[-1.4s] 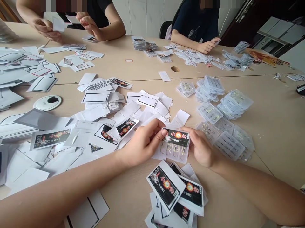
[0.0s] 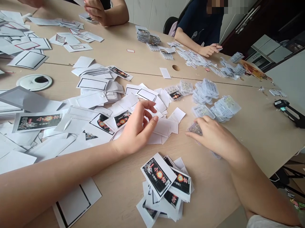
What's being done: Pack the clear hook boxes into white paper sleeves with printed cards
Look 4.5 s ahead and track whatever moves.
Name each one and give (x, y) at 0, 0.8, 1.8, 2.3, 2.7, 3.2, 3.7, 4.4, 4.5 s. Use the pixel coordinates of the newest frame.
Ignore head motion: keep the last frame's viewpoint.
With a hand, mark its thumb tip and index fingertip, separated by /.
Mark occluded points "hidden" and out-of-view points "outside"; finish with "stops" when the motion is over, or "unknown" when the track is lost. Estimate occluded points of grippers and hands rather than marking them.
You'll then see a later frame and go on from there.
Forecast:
clear plastic hook box: (174, 93) (173, 95) (166, 55) stops
clear plastic hook box: (197, 130) (163, 133) (163, 128) (162, 126) (160, 127) hidden hidden hidden hidden
black printed label: (157, 176) (157, 176) (157, 176) (157, 176) (153, 170) (163, 120) (164, 114) (181, 110) (185, 107)
white backing sheet with black outline: hidden hidden hidden hidden hidden (159, 128) (163, 125) (159, 129) (160, 137)
left hand: (157, 119)/(156, 109) (150, 128)/(159, 114) (166, 142)/(163, 109) (152, 130)/(154, 107) (147, 127)/(151, 107) (154, 114)/(153, 113) (161, 121)/(157, 128) (151, 123)/(150, 131) (155, 133)/(148, 140)
right hand: (190, 131)/(196, 127) (181, 108)/(173, 94) (174, 95)/(176, 72) (162, 151)/(157, 146) (156, 188)/(142, 159) (168, 124)/(168, 127) (172, 119)/(168, 113) (188, 104)/(189, 104) (190, 101)/(191, 102)

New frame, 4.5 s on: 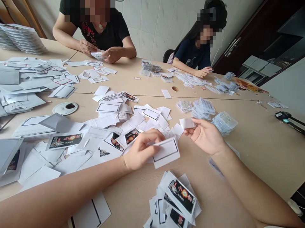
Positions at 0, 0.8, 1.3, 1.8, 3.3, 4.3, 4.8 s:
black printed label: (187, 124) (169, 130) (171, 130) (173, 136) stops
white backing sheet with black outline: (166, 152) (159, 180) stops
left hand: (162, 148)/(156, 155) (162, 130)/(158, 137) (165, 132)/(160, 136) (166, 137)/(162, 140) stops
right hand: (191, 119)/(192, 120) (184, 136)/(175, 135) (177, 131)/(178, 137) (179, 136)/(179, 140) (177, 136)/(178, 142) (178, 137)/(181, 144) (177, 136)/(181, 144)

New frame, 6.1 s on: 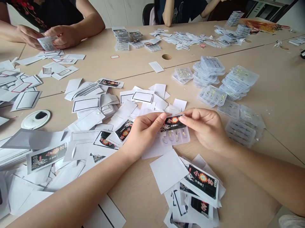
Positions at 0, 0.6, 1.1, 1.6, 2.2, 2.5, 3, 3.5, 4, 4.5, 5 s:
clear plastic hook box: (174, 130) (184, 129) (186, 130) (186, 132) (185, 135) (188, 126) (165, 61) stops
clear plastic hook box: (213, 96) (213, 96) (213, 96) (213, 96) (213, 96) (213, 96) (206, 97) (215, 98) (172, 141) (172, 141) hidden
black printed label: (173, 122) (184, 121) (187, 120) (187, 123) (183, 125) (186, 118) (163, 57) stops
black printed label: (200, 180) (200, 180) (200, 180) (200, 180) (200, 180) (200, 180) (200, 180) (200, 180) (200, 180) (204, 145) (187, 142)
white backing paper strip: hidden hidden hidden hidden hidden hidden hidden hidden hidden (193, 136) (183, 130)
left hand: (171, 116)/(174, 122) (172, 122)/(173, 115) (177, 127)/(175, 118) (177, 129)/(175, 122) (170, 121)/(168, 129) (162, 117)/(160, 112) (166, 126)/(163, 117) (169, 140)/(172, 128) (160, 131)/(161, 117) (166, 131)/(166, 119) (182, 140)/(180, 133)
right hand: (183, 120)/(197, 130) (181, 121)/(178, 123) (183, 127)/(179, 111) (183, 131)/(179, 113) (186, 125)/(177, 123) (190, 110)/(190, 117) (206, 106)/(205, 94) (213, 100)/(208, 92) (200, 144)/(198, 142) (197, 144)/(205, 144) (185, 139)/(185, 146)

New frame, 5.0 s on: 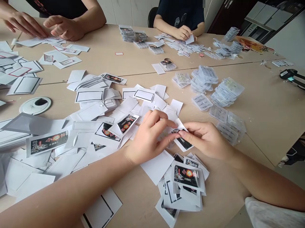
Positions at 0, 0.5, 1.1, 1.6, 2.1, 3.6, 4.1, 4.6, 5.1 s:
black printed label: (181, 137) (182, 130) (176, 125) (180, 118) (185, 115) (186, 111) (175, 121) (173, 120) (173, 119)
white backing paper strip: (179, 125) (179, 117) (178, 116) (185, 108) (191, 102) (209, 104) stops
left hand: (178, 135)/(176, 128) (175, 137)/(178, 136) (169, 133)/(174, 138) (171, 136)/(175, 143) (173, 140)/(177, 145) (173, 135)/(160, 121) (169, 136)/(170, 118) (166, 122)/(163, 123) (166, 118)/(163, 120)
right hand: (180, 134)/(180, 140) (185, 121)/(192, 133) (181, 125)/(176, 128) (188, 116)/(185, 124) (193, 109)/(191, 117) (190, 113)/(194, 118) (179, 120)/(180, 126) stops

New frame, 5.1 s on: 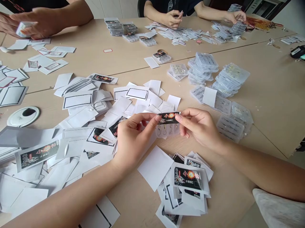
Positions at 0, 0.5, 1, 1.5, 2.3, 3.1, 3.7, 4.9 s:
black printed label: (168, 118) (170, 119) (167, 121) (166, 120) (165, 119) (166, 119) (166, 119) (167, 125)
left hand: (160, 119)/(158, 120) (160, 126)/(156, 123) (158, 121)/(154, 124) (156, 120)/(153, 124) (157, 120)/(153, 124) (158, 119)/(154, 125) (157, 119)/(154, 124) (169, 118)/(166, 129)
right hand: (178, 119)/(179, 123) (178, 117)/(179, 124) (176, 120)/(179, 127) (173, 118)/(179, 128) (173, 117)/(182, 128) (173, 117)/(183, 129) (173, 116)/(182, 128) (173, 120)/(179, 123)

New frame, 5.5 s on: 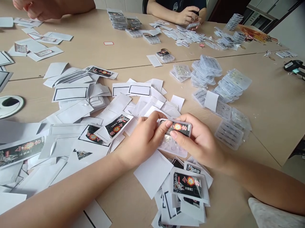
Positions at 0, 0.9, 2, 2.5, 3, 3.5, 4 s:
clear plastic hook box: (174, 137) (178, 133) (151, 47) hidden hidden hidden hidden
clear plastic hook box: (201, 97) (201, 97) (201, 97) (201, 97) (198, 98) (166, 127) (166, 127)
white backing paper strip: (211, 101) (211, 101) (208, 104) (219, 100) (211, 94) stops
black printed label: (187, 185) (187, 185) (187, 185) (187, 185) (187, 185) (187, 185) (186, 173)
left hand: (171, 122)/(167, 128) (170, 124)/(162, 140) (155, 122)/(153, 116) (162, 137)/(169, 130) (161, 137)/(168, 129) (156, 130)/(147, 109) (159, 126)/(151, 109)
right hand: (173, 134)/(176, 131) (190, 113)/(186, 127) (199, 108)/(197, 99) (213, 102)/(208, 101) (194, 104)/(195, 96) (184, 167)/(178, 146) (189, 182)/(178, 160)

